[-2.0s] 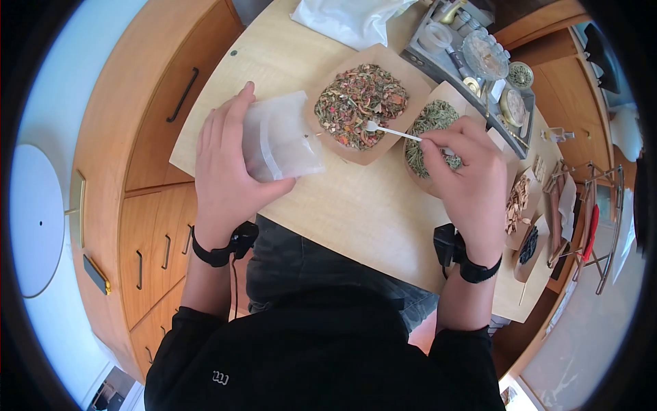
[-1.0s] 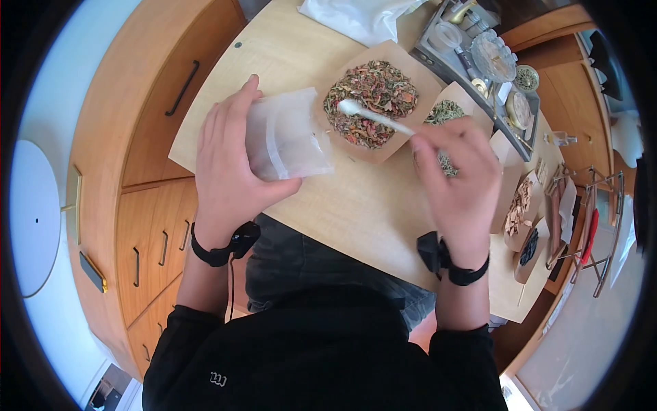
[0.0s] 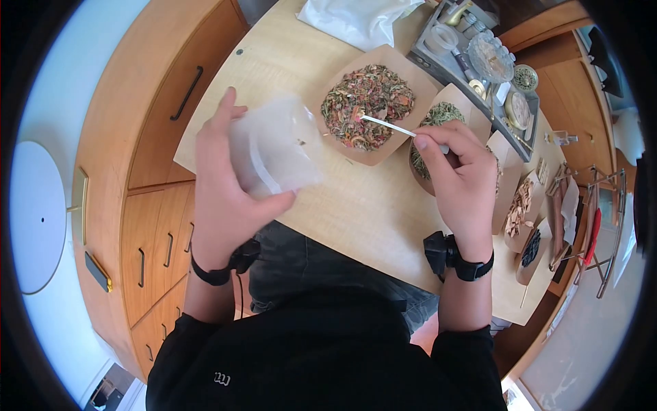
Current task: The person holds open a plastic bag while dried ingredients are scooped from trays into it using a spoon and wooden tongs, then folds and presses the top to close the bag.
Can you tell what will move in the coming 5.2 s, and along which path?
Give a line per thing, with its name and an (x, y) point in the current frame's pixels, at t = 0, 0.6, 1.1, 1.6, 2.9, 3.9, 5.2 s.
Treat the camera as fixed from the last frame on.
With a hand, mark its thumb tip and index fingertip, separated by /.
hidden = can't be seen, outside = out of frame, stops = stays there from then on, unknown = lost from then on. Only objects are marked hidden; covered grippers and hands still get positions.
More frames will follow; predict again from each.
translucent plastic bag: (273, 147) (297, 144) (306, 147) (309, 146) (310, 148) (308, 146) (317, 144)
small long-handled spoon: (398, 128) (432, 113) (397, 126) (394, 133) (455, 104) (411, 134) (415, 128)
left hand: (287, 183)/(234, 92) (301, 175)/(243, 98) (306, 179)/(265, 95) (314, 184)/(269, 99) (317, 183)/(266, 100) (318, 177)/(257, 97) (312, 185)/(314, 71)
right hand: (420, 139)/(416, 135) (453, 131)/(454, 122) (416, 137)/(413, 130) (426, 152)/(428, 139) (474, 121)/(475, 119) (428, 143)/(424, 137) (435, 145)/(438, 141)

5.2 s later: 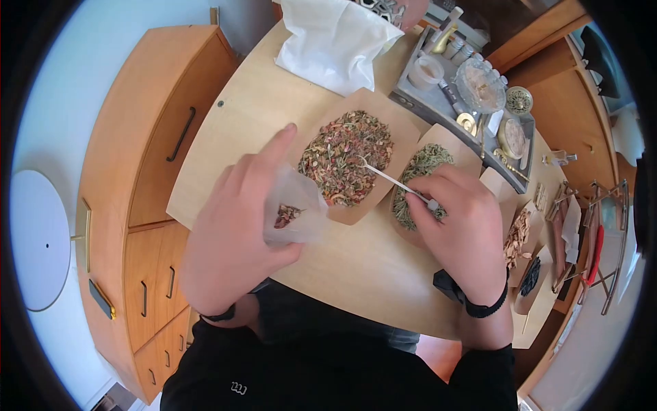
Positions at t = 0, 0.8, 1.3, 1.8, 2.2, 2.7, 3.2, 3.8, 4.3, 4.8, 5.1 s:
translucent plastic bag: (293, 209) (264, 193) (268, 197) (274, 199) stops
small long-handled spoon: (395, 182) (378, 180) (378, 180) (373, 173) (371, 185) (371, 186) (374, 186) (380, 176) (409, 176) (385, 188) (381, 184)
left hand: (291, 246)/(285, 133) (263, 219)/(260, 153) (270, 227)/(267, 157) (273, 233)/(269, 160) (274, 234)/(269, 160) unknown
right hand: (416, 199)/(419, 194) (403, 196)/(402, 186) (401, 193)/(400, 183) (406, 200)/(403, 185) (392, 194)/(390, 185) (405, 205)/(405, 191) (392, 197)/(390, 188) (404, 199)/(400, 183) (426, 183)/(424, 177) (406, 194)/(401, 182) (400, 189)/(395, 176)

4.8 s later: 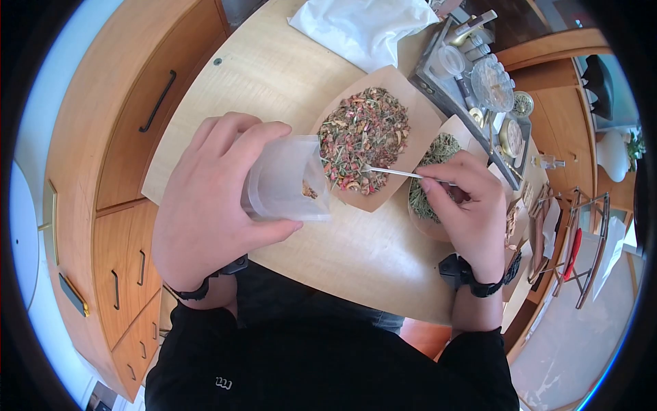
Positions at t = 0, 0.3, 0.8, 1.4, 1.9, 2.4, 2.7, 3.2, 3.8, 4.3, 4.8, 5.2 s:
translucent plastic bag: (287, 179) (287, 177) (288, 177) (288, 178) (289, 179) (288, 179) (287, 179) (280, 174) (264, 172) (279, 173) (276, 172) (268, 171)
small long-handled spoon: (407, 174) (403, 168) (413, 172) (405, 165) (414, 171) (400, 175) (403, 173) (391, 177) (415, 164) (429, 155) (428, 164) (430, 170)
right hand: (428, 181)/(424, 170) (423, 176)/(419, 162) (439, 186)/(438, 170) (427, 174)/(423, 159) (442, 187)/(441, 171) (420, 185)/(415, 172) (427, 182)/(421, 169) (415, 190)/(414, 178) (436, 178)/(437, 171) (453, 164)/(449, 153) (445, 178)/(442, 162) (445, 183)/(446, 166)

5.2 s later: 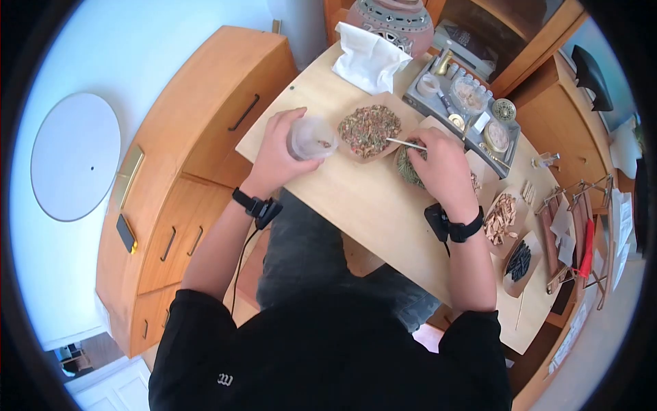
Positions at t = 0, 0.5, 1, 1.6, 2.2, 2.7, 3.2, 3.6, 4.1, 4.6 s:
translucent plastic bag: (312, 139) (311, 143) (310, 142) (314, 141) (307, 123) (302, 121) (309, 126) (315, 132) (330, 138) (331, 138)
small long-handled spoon: (404, 143) (402, 146) (400, 149) (402, 149) (402, 150) (401, 147) (399, 148) (397, 143) (398, 138) (384, 122)
left hand: (316, 157)/(302, 112) (313, 165)/(307, 115) (311, 165)/(308, 112) (315, 160)/(308, 111) (316, 145)/(310, 101) (319, 145)/(314, 103) (326, 147)/(316, 102) (331, 153)/(322, 106) (334, 162)/(335, 111) (335, 162)/(337, 113)
right hand: (415, 150)/(416, 141) (412, 151)/(414, 144) (410, 157)/(414, 153) (413, 155)/(417, 153) (410, 160)/(414, 152) (412, 156)/(414, 149) (407, 156)/(409, 153) (409, 149)/(411, 150) (410, 146)/(410, 143) (399, 137)/(400, 132)

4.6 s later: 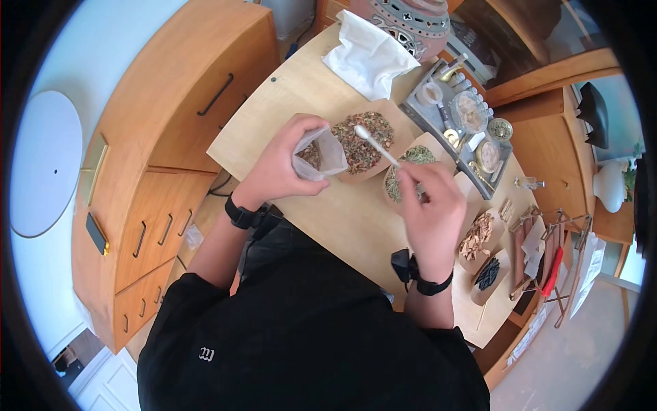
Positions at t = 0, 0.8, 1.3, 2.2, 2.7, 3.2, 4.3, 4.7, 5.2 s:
small long-handled spoon: (386, 153) (386, 159) (371, 164) (386, 153) (359, 165) (389, 154) (406, 144) (381, 153) (386, 154)
right hand: (400, 175)/(402, 168) (397, 168)/(396, 165) (390, 181)/(393, 171) (400, 163)/(399, 157) (376, 181)/(377, 171) (400, 162)/(401, 160) (417, 156)/(417, 152) (398, 157)/(397, 158) (400, 157)/(397, 159)

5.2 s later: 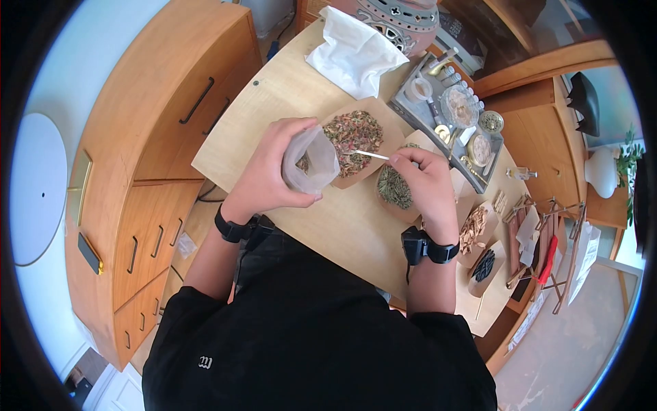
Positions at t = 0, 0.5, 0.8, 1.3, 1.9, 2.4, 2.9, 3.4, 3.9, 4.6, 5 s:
small long-handled spoon: (377, 155) (389, 142) (396, 118) (381, 129) (371, 122) (372, 116) (375, 120) (367, 125) (370, 125) (384, 124) (372, 120)
right hand: (392, 158)/(388, 160) (412, 150)/(411, 148) (411, 113)/(412, 111) (398, 120)/(396, 121) (392, 107)/(395, 104) (381, 108)/(384, 105) (387, 111)/(388, 111) (387, 113)/(393, 109) (379, 117)/(382, 115) (395, 115)/(396, 119) (394, 107)/(395, 104)

